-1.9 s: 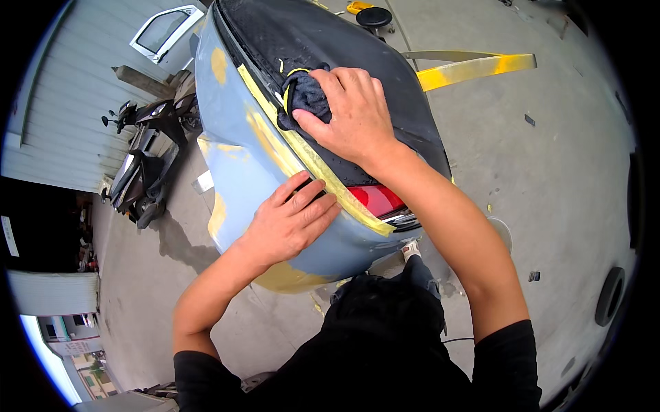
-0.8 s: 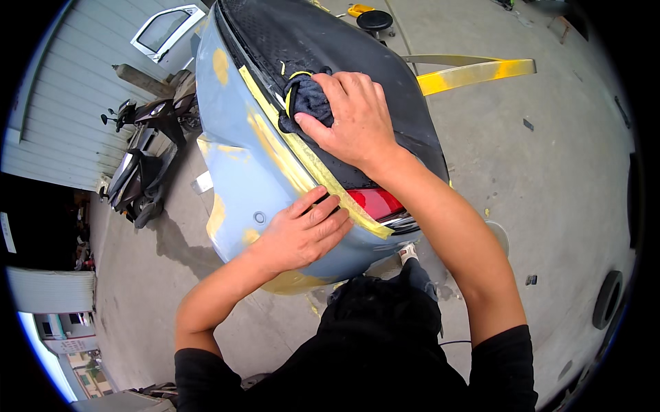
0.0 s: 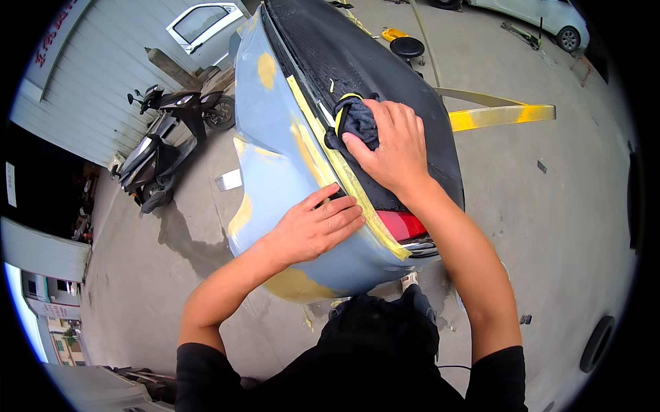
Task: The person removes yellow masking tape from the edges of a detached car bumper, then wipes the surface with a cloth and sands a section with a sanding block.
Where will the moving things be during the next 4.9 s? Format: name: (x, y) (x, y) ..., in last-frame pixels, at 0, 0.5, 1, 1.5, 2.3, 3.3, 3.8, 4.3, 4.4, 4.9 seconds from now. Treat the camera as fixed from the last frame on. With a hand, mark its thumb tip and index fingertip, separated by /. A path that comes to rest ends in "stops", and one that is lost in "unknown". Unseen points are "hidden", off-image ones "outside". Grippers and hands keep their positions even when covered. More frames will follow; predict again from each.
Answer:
dark grey and yellow cloth: (354, 124) (355, 122) (356, 122) (354, 124) (351, 125) (358, 129) (358, 129) (308, 83) (283, 83) (342, 205)
sanding block wrapped in sandpaper: (334, 196) (312, 165) (300, 142) (307, 148) (315, 162) (463, 78) (544, 14) (533, 161) (527, 175) (461, 220)
left hand: (338, 228)/(361, 219) (307, 191)/(333, 176) (304, 173)/(324, 162) (305, 176)/(329, 160) (314, 186)/(334, 172) (463, 231)/(444, 187) (471, 308)/(478, 257) (322, 88)/(307, 70) (296, 83)/(285, 75) (376, 206)/(364, 211)
right hand: (351, 138)/(368, 104) (350, 137)/(368, 103) (351, 139)/(368, 104) (351, 138)/(368, 103) (352, 138)/(367, 104) (466, 30)/(462, 24) outside (538, 123)/(539, 103) (537, 143)/(539, 121) (459, 199)/(465, 166)

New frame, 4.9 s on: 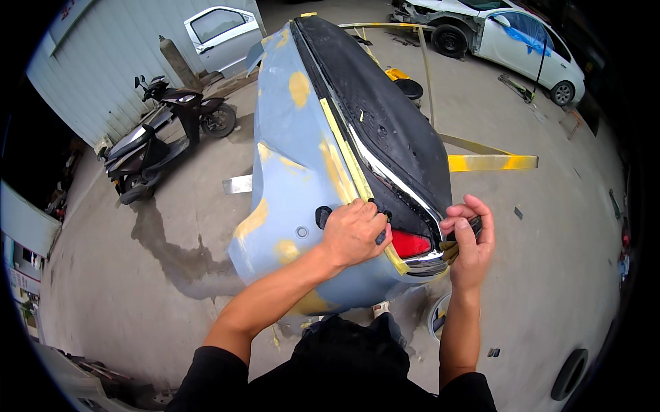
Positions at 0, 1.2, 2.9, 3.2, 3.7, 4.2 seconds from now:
dark grey and yellow cloth: (356, 221) (433, 319) (290, 185) stops
sanding block wrapped in sandpaper: (460, 239) (437, 344) (358, 223) (357, 204) (349, 186) (355, 207)
left hand: (385, 225)/(375, 228) (396, 313)/(392, 266) (301, 185)/(295, 158) stops
right hand: (460, 222)/(466, 197) (456, 312)/(445, 302) (361, 238)/(366, 208) (359, 220)/(361, 190) (355, 202)/(355, 171) (365, 222)/(359, 194)

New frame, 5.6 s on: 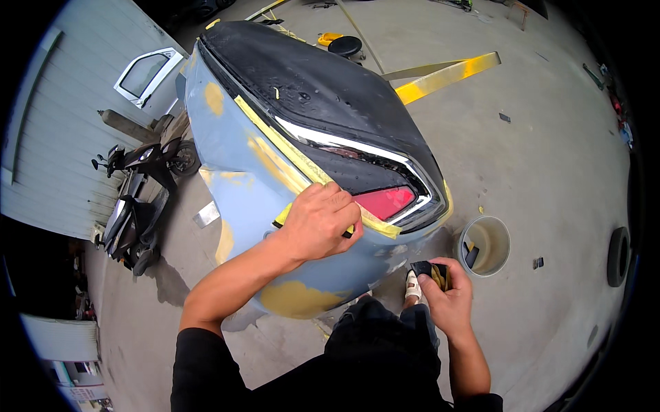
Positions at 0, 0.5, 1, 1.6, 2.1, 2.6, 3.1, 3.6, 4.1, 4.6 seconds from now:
dark grey and yellow cloth: (309, 221) (246, 166) (252, 168) (250, 167) (252, 170) (253, 169) (254, 168) (252, 169) (233, 164) (233, 164)
sanding block wrapped in sandpaper: (433, 273) (380, 222) (359, 217) (343, 214) (339, 204) (330, 195) (288, 149) (354, 216) (343, 256) (251, 187)
left hand: (354, 216)/(346, 219) (273, 169)/(250, 141) (278, 170)/(256, 143) (276, 171)/(255, 144) (277, 170)/(256, 144) (276, 171)/(255, 144) (275, 170)/(254, 144) (274, 169)/(255, 143) (333, 273)/(333, 232) (242, 192)/(245, 188)
right hand: (421, 278)/(428, 265) (376, 226)/(375, 210) (358, 219)/(351, 206) (351, 225)/(346, 210) (339, 212)/(338, 195) (328, 199)/(329, 187) (291, 155)/(299, 149) (355, 225)/(357, 214) (328, 263)/(344, 249) (388, 240)/(395, 218)

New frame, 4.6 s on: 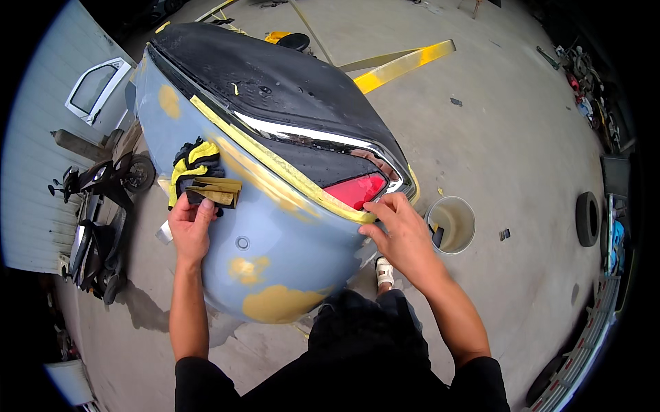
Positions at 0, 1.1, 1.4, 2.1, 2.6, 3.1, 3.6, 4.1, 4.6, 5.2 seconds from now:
sanding block wrapped in sandpaper: (214, 192) (226, 191) (222, 190) (233, 191) (229, 188) (228, 187) (227, 186) (232, 188) stops
long yellow masking tape strip: (273, 165) (273, 165) (273, 165) (273, 165) (273, 165) (279, 161) (266, 163) (435, 29) hidden hidden
narrow yellow masking tape strip: hidden hidden hidden hidden hidden hidden hidden (250, 132) (250, 132) (261, 122)
left hand: (207, 198)/(209, 194) (222, 199)/(222, 202) (218, 197)/(218, 199) (228, 199)/(227, 199) (224, 195)/(224, 198) (223, 196)/(223, 198) (224, 195)/(223, 198) (229, 197)/(228, 197) (231, 197)/(228, 201) (233, 197)/(230, 194)
right hand: (365, 230)/(369, 207) (365, 215)/(368, 214) (363, 214)/(367, 213) (363, 225)/(367, 220) (363, 220)/(369, 215) (355, 213)/(364, 213) (333, 173)/(340, 180) (498, 68)/(502, 71) (238, 74)/(225, 63) (216, 86)/(213, 88)

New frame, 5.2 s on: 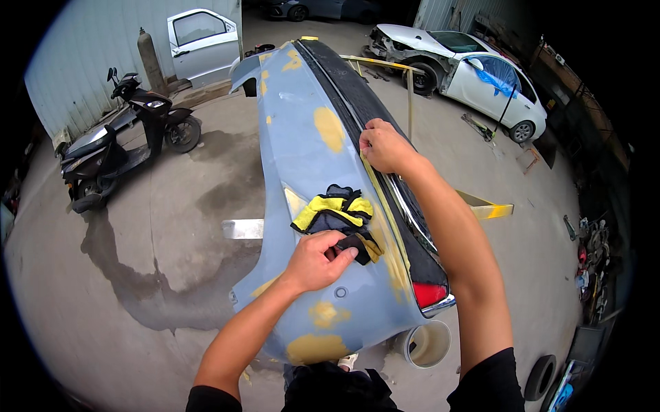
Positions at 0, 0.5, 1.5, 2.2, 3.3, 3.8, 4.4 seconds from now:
sanding block wrapped in sandpaper: (359, 247) (353, 243) (347, 240) (348, 240) (348, 242) (349, 242) (364, 242)
narrow yellow masking tape strip: (382, 201) (396, 211) (491, 222) hidden hidden hidden hidden
left hand: (355, 252)/(350, 247) (347, 248)/(340, 246) (342, 246)/(337, 245) (342, 246)/(338, 244) (344, 247)/(338, 244) (345, 247)/(339, 245) (358, 247)/(355, 245)
right hand: (370, 149)/(364, 146) (419, 170)/(417, 171) (505, 212)/(501, 207) (402, 252)/(401, 257) (406, 244)/(399, 236) (403, 250)/(405, 248) (393, 270)/(401, 249)

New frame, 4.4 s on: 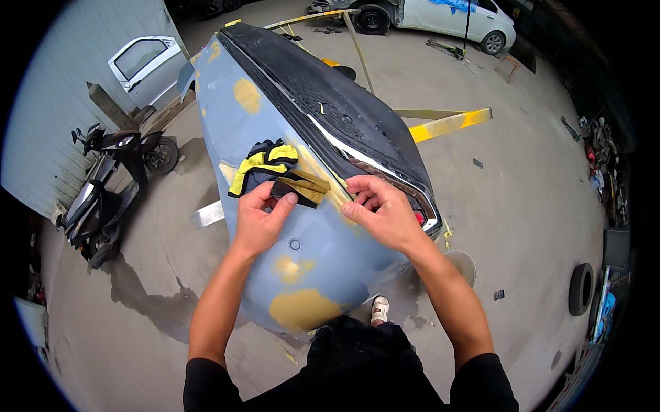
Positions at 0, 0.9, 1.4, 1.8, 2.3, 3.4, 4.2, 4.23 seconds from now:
sanding block wrapped in sandpaper: (301, 188) (391, 210) (398, 210) (395, 206) (405, 203) (400, 202) stops
left hand: (295, 196)/(294, 195) (359, 218)/(355, 210) (364, 223)/(362, 214) (366, 219)/(367, 213) (370, 231)/(366, 227) (367, 231)/(365, 228) (362, 220)/(359, 218) (362, 219)/(359, 217)
right hand: (341, 209)/(349, 185) (392, 221)/(398, 213) (398, 221)/(405, 216) (398, 220)/(401, 216) (404, 216)/(405, 214) (401, 218)/(403, 215) stops

